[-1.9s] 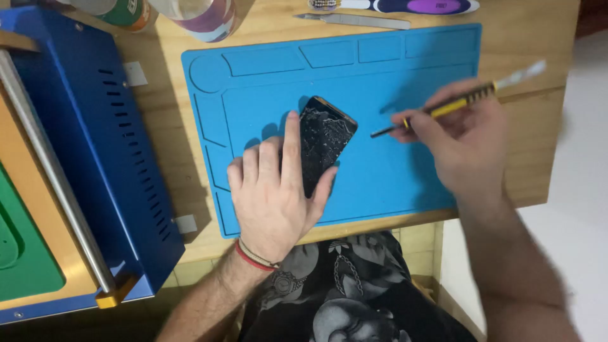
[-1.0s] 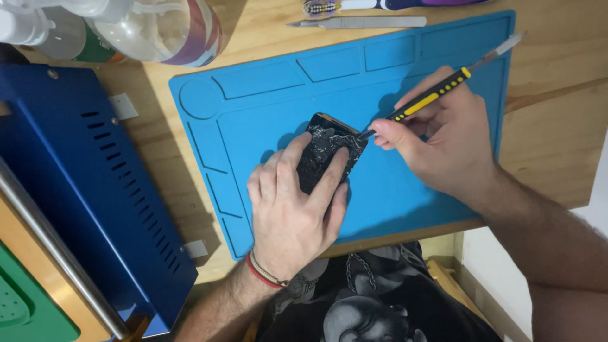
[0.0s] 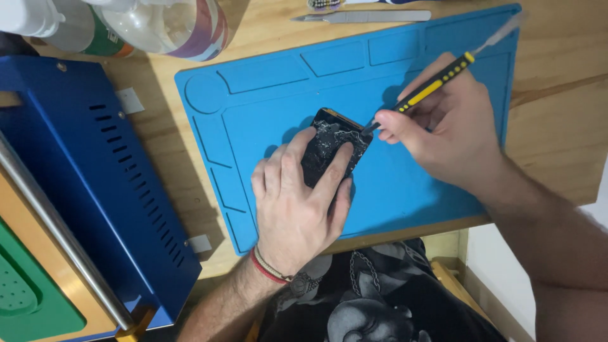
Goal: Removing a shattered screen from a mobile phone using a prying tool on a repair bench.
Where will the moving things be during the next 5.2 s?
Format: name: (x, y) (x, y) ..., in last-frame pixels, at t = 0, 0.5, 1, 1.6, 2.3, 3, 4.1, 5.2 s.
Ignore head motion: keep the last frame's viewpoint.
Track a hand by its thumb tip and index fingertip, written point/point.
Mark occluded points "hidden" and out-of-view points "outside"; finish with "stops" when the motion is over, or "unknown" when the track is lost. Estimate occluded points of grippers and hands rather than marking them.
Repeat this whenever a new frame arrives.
black phone with shattered screen: (323, 160) (325, 160) (333, 166) (363, 144) (360, 169) (357, 180) (354, 176) (346, 183)
yellow and black prying tool: (435, 85) (430, 86) (304, 124) stops
left hand: (348, 179)/(349, 144) (349, 179)/(350, 145) (357, 183)/(356, 152) (332, 191)/(307, 166) (282, 146)/(411, 91) (285, 155)/(407, 96) (277, 153)/(406, 106) (277, 154)/(403, 103)
right hand: (377, 117)/(404, 97) (375, 121)/(403, 98) (400, 126)/(418, 97) (379, 102)/(376, 90) (413, 106)/(402, 128) (412, 98)/(361, 105) (404, 112)/(400, 136) (383, 118)/(360, 129)

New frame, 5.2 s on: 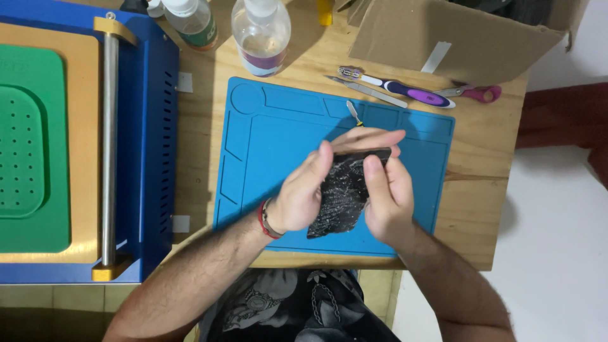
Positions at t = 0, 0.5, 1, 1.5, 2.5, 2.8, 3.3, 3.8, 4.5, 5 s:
black phone with shattered screen: (342, 192) (343, 193) (346, 191) (345, 192) (350, 183) (347, 173) (347, 180) (350, 185) (348, 183) (353, 185)
left hand: (325, 144)/(395, 143) (322, 138)/(395, 140) (328, 136)/(398, 139) (320, 119)/(394, 128) (321, 133)/(359, 127) (316, 114)/(377, 103) (337, 131)/(381, 117) (346, 133)/(390, 122) (333, 124)/(390, 119) (353, 140)/(392, 121)
right hand: (370, 161)/(352, 165) (370, 164)/(357, 160) (380, 162)/(362, 146) (363, 169)/(350, 163) (362, 153)/(357, 170) (373, 151)/(383, 154) (389, 132)/(374, 143) (404, 146)/(391, 148) (407, 132)/(410, 136) (388, 139)/(381, 146)

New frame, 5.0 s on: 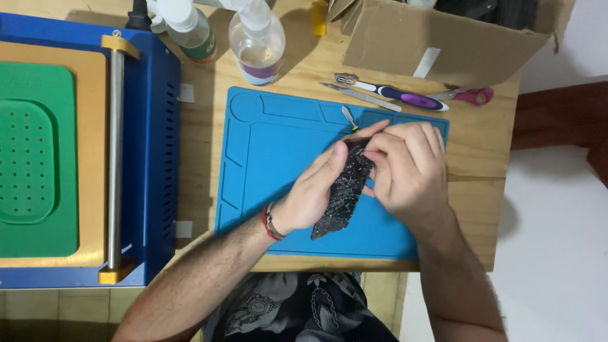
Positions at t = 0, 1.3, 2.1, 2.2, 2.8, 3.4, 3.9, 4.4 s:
black phone with shattered screen: (346, 188) (345, 190) (340, 202) (339, 201) (337, 198) (346, 193) stops
left hand: (344, 144)/(382, 125) (331, 135)/(376, 117) (316, 143)/(382, 141) (313, 143)/(376, 140) (311, 142)/(378, 137) (340, 152)/(371, 141) (313, 168)/(346, 158) (320, 168)/(347, 152)
right hand: (378, 143)/(372, 149) (402, 137)/(390, 142) (376, 161)/(347, 169) (375, 166)/(355, 156) (365, 168)/(353, 159) (365, 152)/(358, 145) (365, 160)/(366, 152) (360, 169)/(369, 154)

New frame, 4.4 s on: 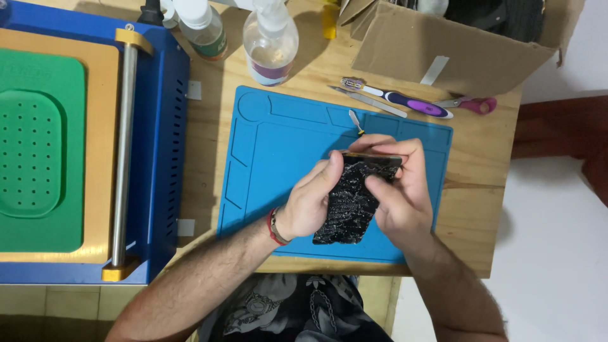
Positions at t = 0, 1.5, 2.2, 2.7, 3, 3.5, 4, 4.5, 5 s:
left hand: (327, 170)/(354, 155) (331, 166)/(350, 145) (314, 157)/(342, 146) (325, 148)/(369, 147) (318, 163)/(346, 151) (326, 161)/(369, 151) (334, 161)/(380, 152) (323, 158)/(364, 146) (334, 158)/(378, 150)
right hand: (371, 172)/(381, 158) (378, 170)/(381, 155) (407, 136)/(369, 114) (382, 154)/(360, 127) (380, 160)/(365, 134) (394, 164)/(360, 143) (389, 163)/(368, 151) (382, 164)/(369, 154) (373, 174)/(369, 154)

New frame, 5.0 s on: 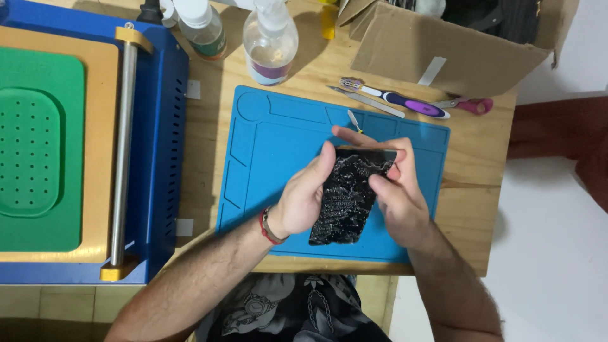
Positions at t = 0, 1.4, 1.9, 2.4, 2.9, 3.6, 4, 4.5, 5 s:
black phone with shattered screen: (348, 196) (360, 193) (353, 198) (348, 197) (352, 199) (352, 199) (350, 198) (349, 200) (351, 194)
left hand: (333, 160)/(377, 151) (351, 173)/(398, 150) (340, 170)/(393, 154) (333, 158)/(394, 152) (340, 166)/(396, 153) (344, 162)/(393, 149) (323, 154)/(360, 145) (325, 138)/(377, 147) (331, 139)/(391, 138)
right hand: (373, 176)/(369, 156) (375, 174)/(378, 153) (364, 176)/(355, 154) (357, 183)/(347, 167) (361, 182)/(354, 163) (366, 179)/(358, 163) (368, 179)/(358, 168) (366, 172)/(355, 179) (369, 166)/(370, 186)

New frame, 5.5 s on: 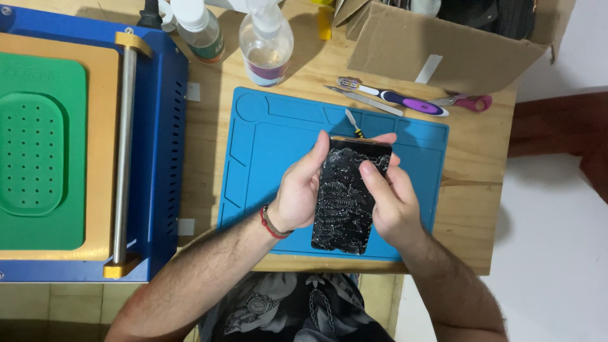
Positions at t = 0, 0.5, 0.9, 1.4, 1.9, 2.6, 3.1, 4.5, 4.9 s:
left hand: (327, 133)/(385, 142) (328, 134)/(390, 143) (333, 153)/(390, 140) (351, 170)/(398, 153) (348, 169)/(398, 149) (338, 162)/(395, 152) stops
right hand: (368, 167)/(358, 170) (365, 166)/(353, 170) (357, 175)/(355, 158) (372, 180)/(359, 167) (355, 178)/(348, 166) (367, 180)/(357, 169) (368, 181)/(352, 170) (364, 178)/(347, 170) (368, 175)/(352, 169)

